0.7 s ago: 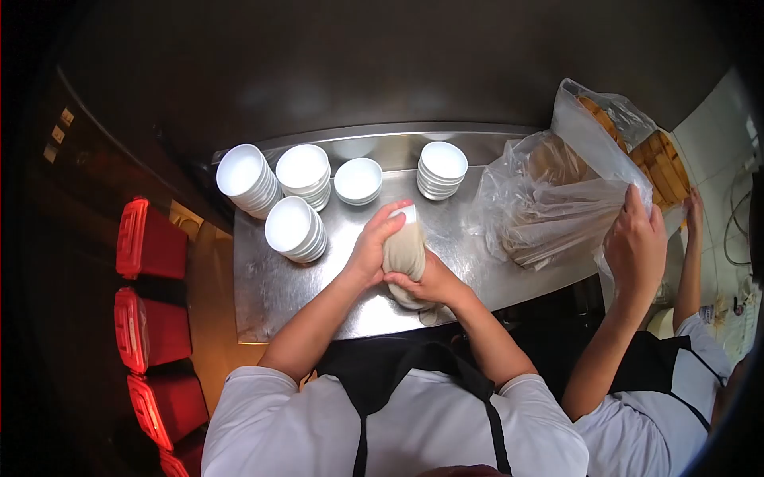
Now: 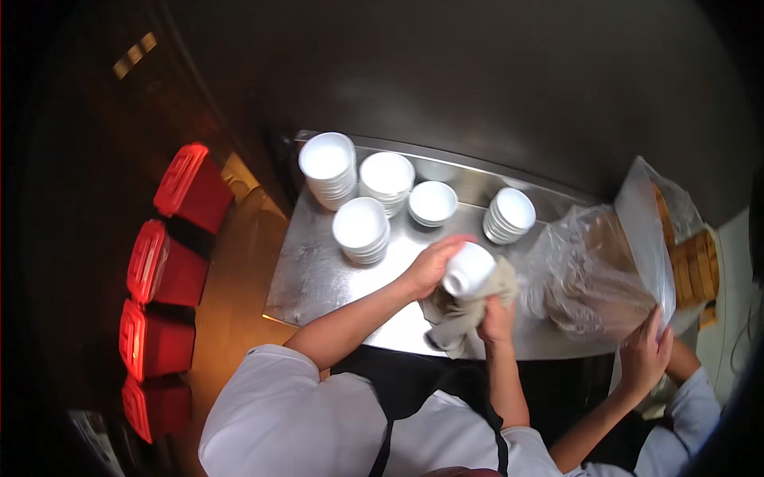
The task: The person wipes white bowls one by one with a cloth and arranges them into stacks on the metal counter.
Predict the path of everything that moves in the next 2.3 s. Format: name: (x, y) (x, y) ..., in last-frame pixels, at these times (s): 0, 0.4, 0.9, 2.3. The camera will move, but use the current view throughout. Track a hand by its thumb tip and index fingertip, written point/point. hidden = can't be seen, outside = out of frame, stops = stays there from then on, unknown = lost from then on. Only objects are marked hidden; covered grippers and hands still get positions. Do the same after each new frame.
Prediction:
white bowl: (469, 270) (473, 249) (463, 211) (437, 199)
beige cloth: (468, 310) (477, 288) (459, 298) (471, 309)
left hand: (458, 241)/(471, 239) (464, 260)/(477, 248) (458, 241)/(470, 232) (506, 225)/(508, 225)
right hand: (486, 287)/(487, 270) (504, 274)/(499, 261) (504, 258)/(478, 254) (538, 291)/(511, 279)

